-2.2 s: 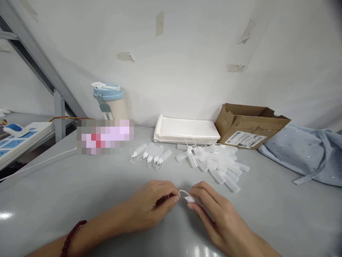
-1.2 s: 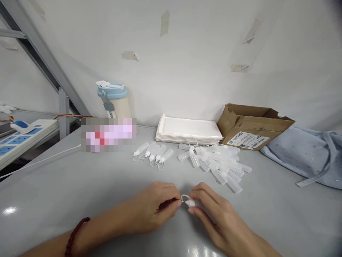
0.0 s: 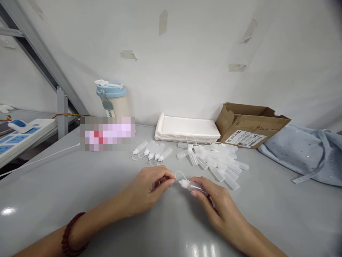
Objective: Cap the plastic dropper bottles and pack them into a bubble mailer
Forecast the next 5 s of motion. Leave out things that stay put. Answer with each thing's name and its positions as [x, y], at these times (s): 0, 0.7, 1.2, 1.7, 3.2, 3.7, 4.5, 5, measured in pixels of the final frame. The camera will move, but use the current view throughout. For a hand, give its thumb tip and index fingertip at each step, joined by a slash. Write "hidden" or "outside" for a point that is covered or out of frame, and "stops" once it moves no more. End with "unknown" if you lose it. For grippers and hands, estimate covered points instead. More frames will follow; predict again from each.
translucent plastic dropper bottle: [193, 186] [191, 192] [191, 188] [191, 192] [167, 153] stops
translucent plastic dropper bottle: [192, 158] [192, 158] [192, 158] [192, 158] [189, 157] [195, 170] [197, 181] [196, 183]
left hand: [172, 180]/[174, 185] [171, 188]/[174, 197] [173, 187]/[173, 189] [174, 191]/[175, 197] [162, 165]/[162, 170] [166, 168]/[162, 175] [172, 171]/[171, 182] [173, 174]/[174, 185]
right hand: [195, 191]/[188, 186] [193, 198]/[187, 198] [195, 193]/[188, 189] [196, 197]/[187, 192] [181, 174]/[184, 162] [201, 177]/[197, 178] [202, 186]/[196, 179] [202, 187]/[194, 181]

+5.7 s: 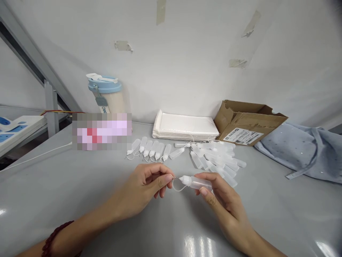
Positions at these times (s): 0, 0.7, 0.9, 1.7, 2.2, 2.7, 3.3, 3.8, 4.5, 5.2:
translucent plastic dropper bottle: [196, 183] [194, 187] [193, 188] [193, 182] [190, 187] [163, 145] [168, 153] stops
translucent plastic dropper bottle: [177, 153] [177, 153] [177, 153] [177, 153] [177, 153] [177, 153] [180, 156] [183, 158] [199, 176] [192, 182]
left hand: [172, 175]/[172, 186] [175, 182]/[172, 195] [175, 183]/[172, 196] [174, 179]/[172, 188] [172, 187]/[170, 196] [153, 154]/[151, 160] [158, 160]/[158, 163] [163, 169]/[166, 171] [168, 172]/[173, 165] [173, 183]/[175, 189]
right hand: [202, 187]/[195, 181] [199, 191]/[192, 185] [197, 191]/[190, 185] [197, 186]/[191, 180] [193, 190]/[187, 185] [194, 177]/[187, 166] [185, 161]/[175, 157] [185, 168]/[179, 172] [201, 179]/[202, 175] [196, 186]/[190, 179]

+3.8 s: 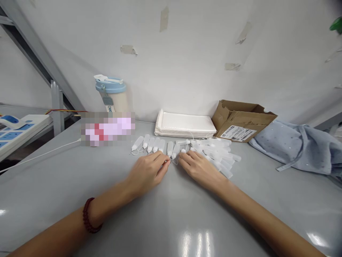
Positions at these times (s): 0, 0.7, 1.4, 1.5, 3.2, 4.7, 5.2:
translucent plastic dropper bottle: [184, 152] [200, 165] [194, 171] [193, 171] [189, 177] [195, 171] [194, 175]
left hand: [167, 162]/[169, 164] [172, 164]/[176, 157] [176, 173]/[178, 179] [175, 173]/[178, 178] [174, 177]/[175, 182] [175, 175]/[179, 179] [175, 178]/[182, 182]
right hand: [186, 162]/[180, 165] [201, 169]/[202, 165] [196, 175]/[191, 169] [196, 175]/[192, 169] [197, 180]/[185, 175] [199, 176]/[191, 169] [201, 181]/[190, 175]

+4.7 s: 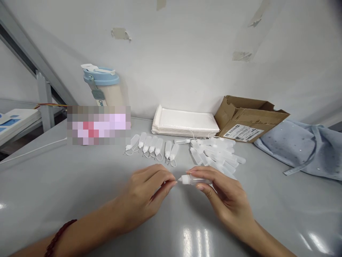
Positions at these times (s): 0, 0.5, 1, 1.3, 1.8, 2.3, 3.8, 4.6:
translucent plastic dropper bottle: [194, 180] [193, 185] [194, 178] [193, 183] [180, 170] [153, 163] hidden [153, 165]
translucent plastic dropper bottle: [196, 156] [196, 156] [196, 156] [196, 156] [196, 156] [196, 156] [197, 160] [192, 168]
left hand: [171, 182]/[175, 187] [171, 185]/[178, 191] [173, 180]/[176, 180] [171, 182]/[178, 189] [162, 171]/[163, 176] [143, 160]/[138, 168] [162, 165]/[164, 155] [166, 170]/[168, 173]
right hand: [199, 183]/[190, 176] [201, 189]/[188, 184] [199, 185]/[191, 177] [197, 188]/[188, 181] [191, 176]/[192, 154] [187, 171]/[193, 152] [206, 164]/[201, 157] [202, 168]/[196, 164]

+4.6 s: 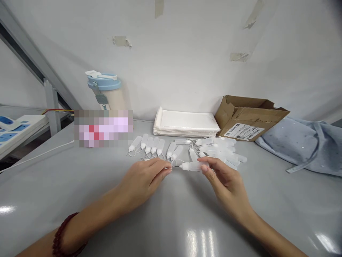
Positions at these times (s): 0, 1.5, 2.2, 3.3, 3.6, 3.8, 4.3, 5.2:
translucent plastic dropper bottle: [193, 166] [191, 170] [190, 175] [193, 180] [192, 177] [194, 174] [190, 177] [154, 169]
left hand: [168, 170]/[170, 173] [167, 170]/[170, 175] [167, 176]/[170, 182] [170, 182]/[174, 186] unknown
right hand: [202, 167]/[197, 163] [200, 169]/[195, 166] [197, 175]/[193, 172] [197, 181]/[194, 176] [197, 181]/[194, 175] [197, 178]/[195, 171] [195, 179]/[191, 173] [196, 170]/[191, 165]

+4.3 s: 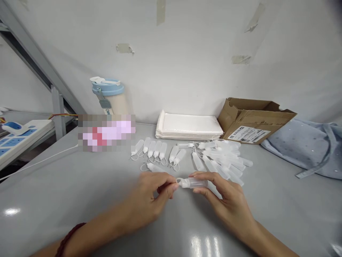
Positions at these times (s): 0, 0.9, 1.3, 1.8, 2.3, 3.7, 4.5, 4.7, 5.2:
translucent plastic dropper bottle: [193, 183] [157, 174] [161, 176] hidden hidden hidden hidden hidden hidden
translucent plastic dropper bottle: [198, 161] [198, 161] [202, 165] [202, 169] [203, 174] [199, 181] [197, 185] stops
left hand: [175, 183]/[175, 195] [160, 164]/[160, 158] [165, 170]/[165, 166] [170, 173]/[175, 162] [172, 169]/[171, 182] [174, 182]/[177, 190] [174, 186]/[176, 194] [173, 188]/[172, 199] [174, 188]/[178, 193]
right hand: [199, 186]/[195, 179] [200, 175]/[194, 169] [211, 173]/[197, 170] [211, 170]/[206, 169] [209, 176]/[205, 174] [205, 182]/[200, 179] [209, 191]/[198, 190] [209, 195]/[195, 194] [204, 190]/[195, 190]

